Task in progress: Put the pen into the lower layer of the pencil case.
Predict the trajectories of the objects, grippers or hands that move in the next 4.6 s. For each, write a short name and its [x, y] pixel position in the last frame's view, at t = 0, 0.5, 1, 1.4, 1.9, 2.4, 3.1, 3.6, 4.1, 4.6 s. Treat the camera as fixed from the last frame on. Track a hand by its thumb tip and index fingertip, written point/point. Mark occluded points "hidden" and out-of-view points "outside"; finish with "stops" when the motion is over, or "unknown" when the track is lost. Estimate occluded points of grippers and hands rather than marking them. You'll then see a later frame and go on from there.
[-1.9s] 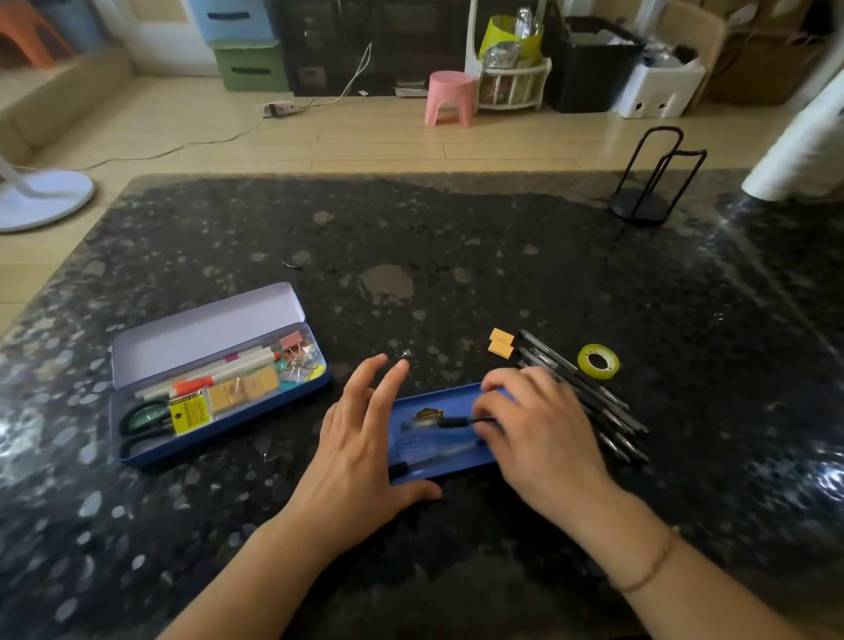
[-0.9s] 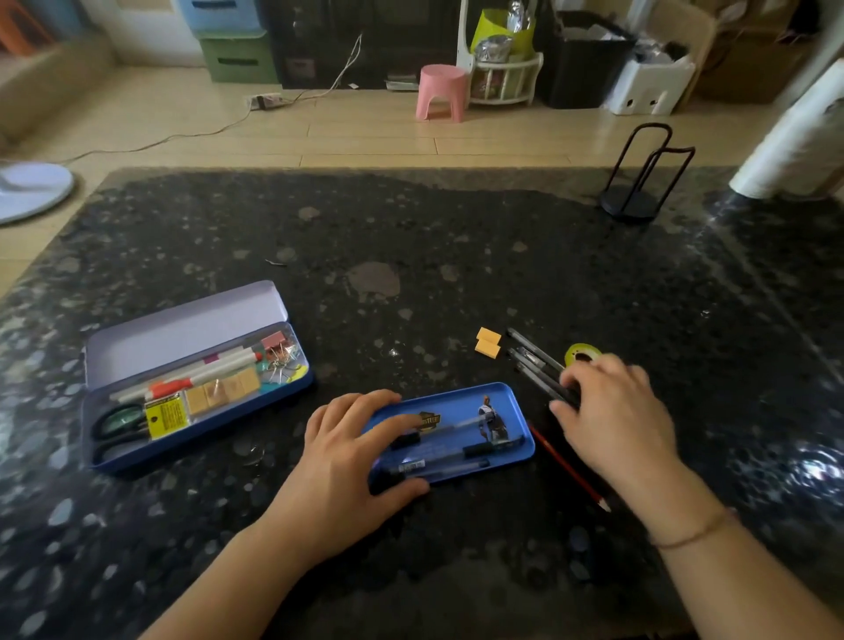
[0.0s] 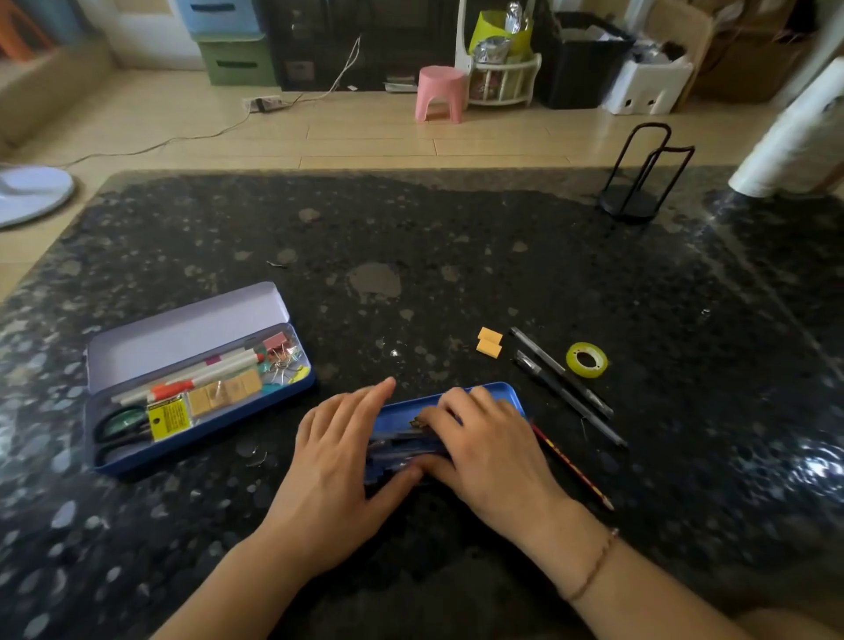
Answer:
blue inner tray: [442, 429] [451, 434] [442, 429] [451, 439] [440, 451] [436, 450] [448, 449] [439, 450] [424, 455] [430, 453]
red pencil: [571, 466] [571, 466] [571, 466] [571, 461] [437, 425] [430, 428] [501, 385] [493, 382] stops
black gel pen: [409, 445] [445, 438] hidden hidden hidden hidden hidden hidden hidden hidden
black gel pen: [570, 399] [546, 376] [408, 445] [452, 456] hidden hidden hidden hidden hidden hidden
black gel pen: [562, 371] [540, 351] [405, 432] [446, 440] hidden hidden hidden hidden hidden hidden
left hand: [422, 470]/[394, 374] [432, 455]/[408, 370] [440, 477]/[408, 365] [438, 494]/[420, 378] [436, 513]/[397, 367] [410, 468]/[413, 427] [396, 455]/[400, 433] [403, 478]/[412, 456] [355, 416]/[365, 399] [368, 434]/[372, 427]
right hand: [410, 455]/[421, 419] [548, 395]/[549, 361] [421, 448]/[410, 414] [559, 477]/[575, 458] [458, 429]/[457, 410] [464, 427]/[462, 417] [507, 391]/[510, 383] [458, 439]/[453, 427] [455, 417]/[443, 401] [484, 410]/[479, 400]

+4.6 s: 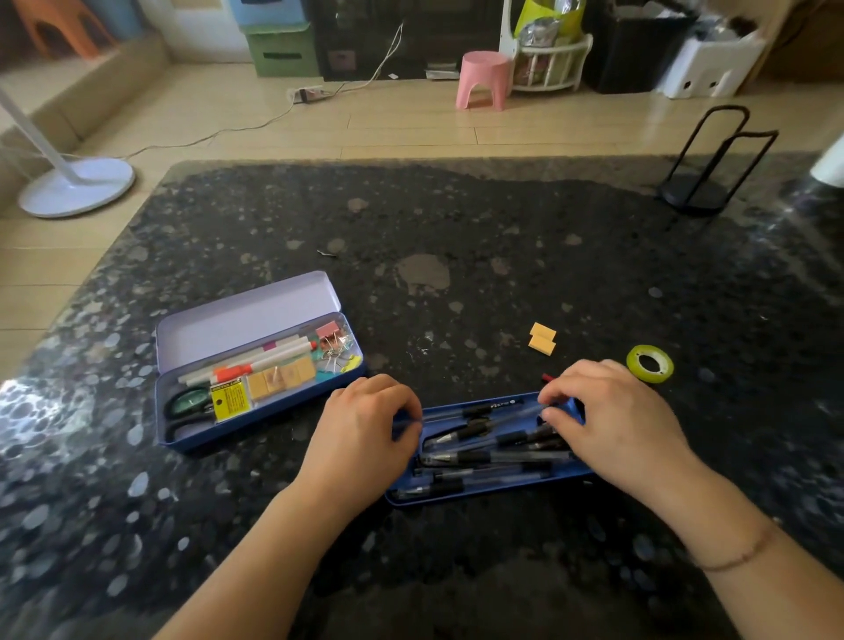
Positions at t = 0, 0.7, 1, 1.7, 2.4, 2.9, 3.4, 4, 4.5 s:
black gel pen: hidden hidden hidden hidden hidden [499, 442] [497, 471] [477, 591] [477, 591]
black gel pen: hidden hidden hidden hidden hidden [512, 436] [525, 389] [480, 387] [459, 439]
left hand: [420, 427]/[424, 419] [422, 429]/[426, 413] [416, 427]/[422, 416] [412, 425]/[430, 413] [430, 437]/[434, 411] [424, 456]/[435, 420] [442, 472]/[449, 454] [490, 394]/[493, 367] [427, 454]/[430, 424]
right hand: [540, 408]/[534, 398] [514, 419]/[512, 412] [525, 407]/[522, 402] [513, 423]/[518, 422] [541, 437]/[528, 419] [539, 434]/[542, 430] [604, 356]/[612, 340] [511, 412]/[514, 348] [503, 443]/[491, 423]

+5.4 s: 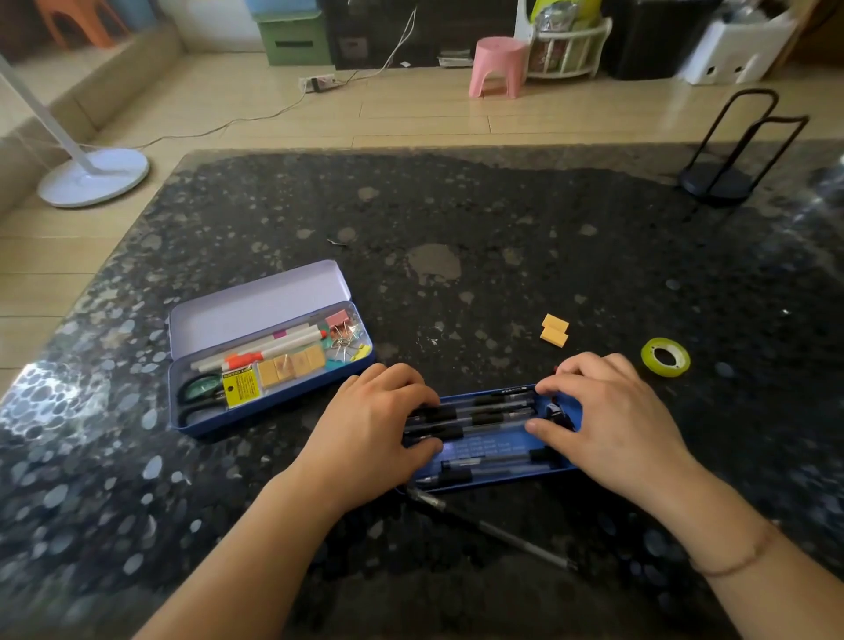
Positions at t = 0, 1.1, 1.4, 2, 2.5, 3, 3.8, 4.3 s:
black gel pen: [477, 472] [477, 472] [477, 472] [472, 466] [473, 464] [473, 449] hidden hidden
black gel pen: [492, 529] [492, 529] [492, 529] [492, 529] [492, 529] [492, 529] [498, 416] [495, 441]
left hand: [445, 444]/[445, 403] [444, 455]/[448, 434] [440, 448]/[441, 439] [440, 477]/[443, 459] [446, 476]/[446, 456] [443, 466]/[440, 450] [468, 432]/[472, 423] [457, 429]/[453, 408]
right hand: [523, 422]/[530, 383] [514, 441]/[509, 432] [510, 441]/[514, 433] [512, 458]/[502, 443] [509, 445]/[516, 443] [508, 444]/[531, 447] [528, 402]/[536, 381] [535, 433]/[538, 417]

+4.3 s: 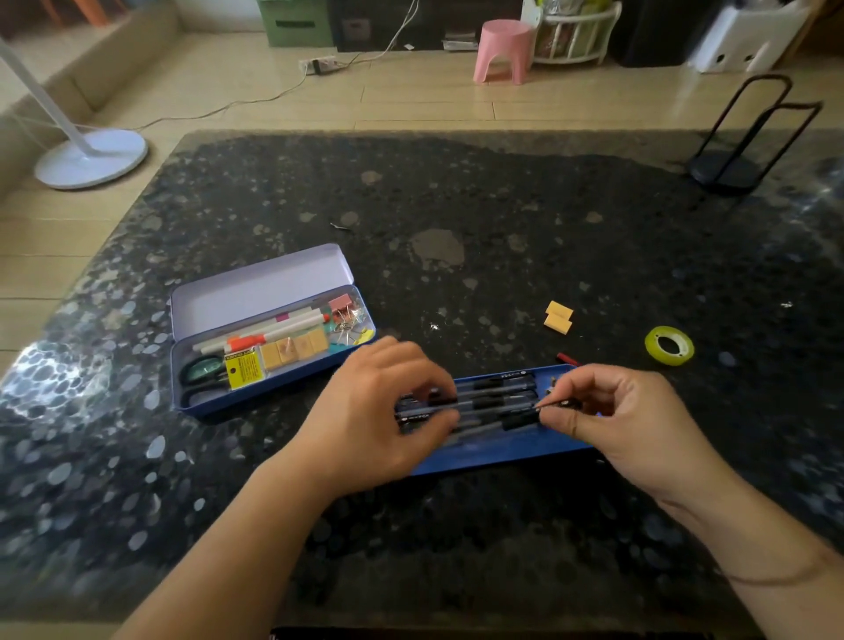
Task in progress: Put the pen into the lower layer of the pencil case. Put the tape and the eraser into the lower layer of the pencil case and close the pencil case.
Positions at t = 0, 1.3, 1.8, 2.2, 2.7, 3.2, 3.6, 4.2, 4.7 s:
yellow tape roll: [669, 346] [669, 346] [662, 346] [573, 384] [568, 387] stops
orange eraser: [557, 323] [557, 323] [557, 323] [557, 323] [557, 323] [558, 323] [613, 338] [574, 424] [574, 424]
orange eraser: [559, 310] [559, 310] [559, 310] [559, 310] [559, 310] [561, 311] [592, 321] [597, 319] [599, 388]
red pencil: [568, 360] [463, 457] [492, 456] stops
black gel pen: [498, 425] [255, 367] stops
left hand: [461, 413]/[457, 391] [421, 371]/[425, 355] [479, 459]/[488, 368] [546, 475]/[561, 405] [543, 459]/[555, 421] [538, 451]/[544, 382] [544, 448]/[535, 346] [549, 470]/[528, 349] [536, 465]/[528, 344]
right hand: [538, 417]/[542, 401] [493, 458]/[490, 446] [641, 377]/[657, 327] [567, 407]/[561, 355] [568, 408]/[550, 366] [541, 337]/[540, 303] [620, 327]/[600, 324] [581, 380]/[570, 359] [605, 400]/[588, 385]

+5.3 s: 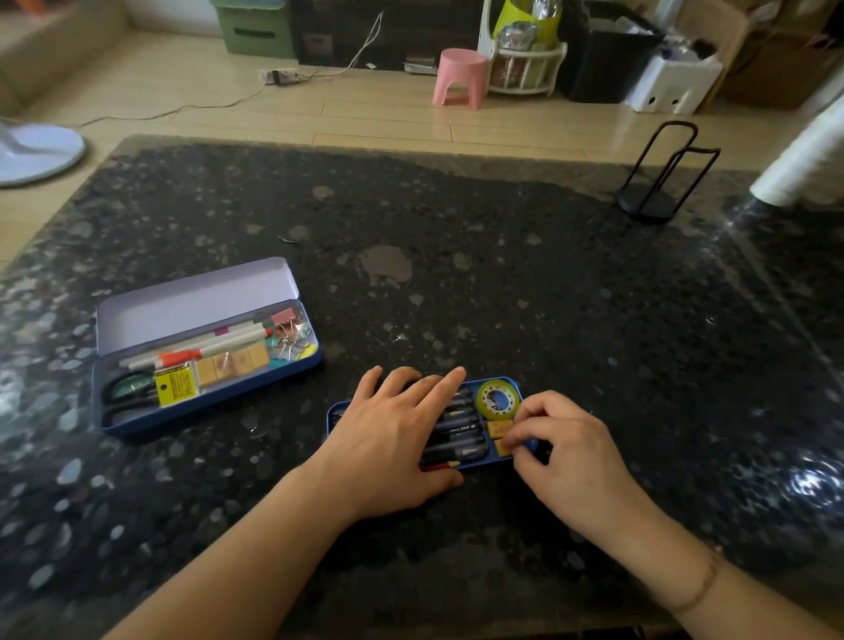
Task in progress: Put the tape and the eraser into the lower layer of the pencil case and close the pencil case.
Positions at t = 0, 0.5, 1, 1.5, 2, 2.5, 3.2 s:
blue inner tray: [435, 428] [437, 434] [275, 362] [199, 356] [200, 360] [196, 357] hidden
hinged tin pencil case: [206, 347] [206, 347] [206, 347] [206, 347] [206, 347] [194, 325] [210, 361]
orange eraser: [504, 446] [282, 352] [282, 352] [282, 352] [282, 352] [282, 352] hidden
left hand: [469, 470]/[466, 353] [370, 496]/[340, 352] [194, 434]/[94, 290] [134, 423]/[55, 307] [132, 416]/[78, 325] outside/[86, 320] [129, 388]/[107, 360]
right hand: [509, 449]/[496, 443] [489, 467]/[520, 390] [348, 395]/[376, 324] [261, 363]/[284, 316] [266, 359]/[304, 312] [280, 225]/[288, 241] [274, 346]/[277, 338]

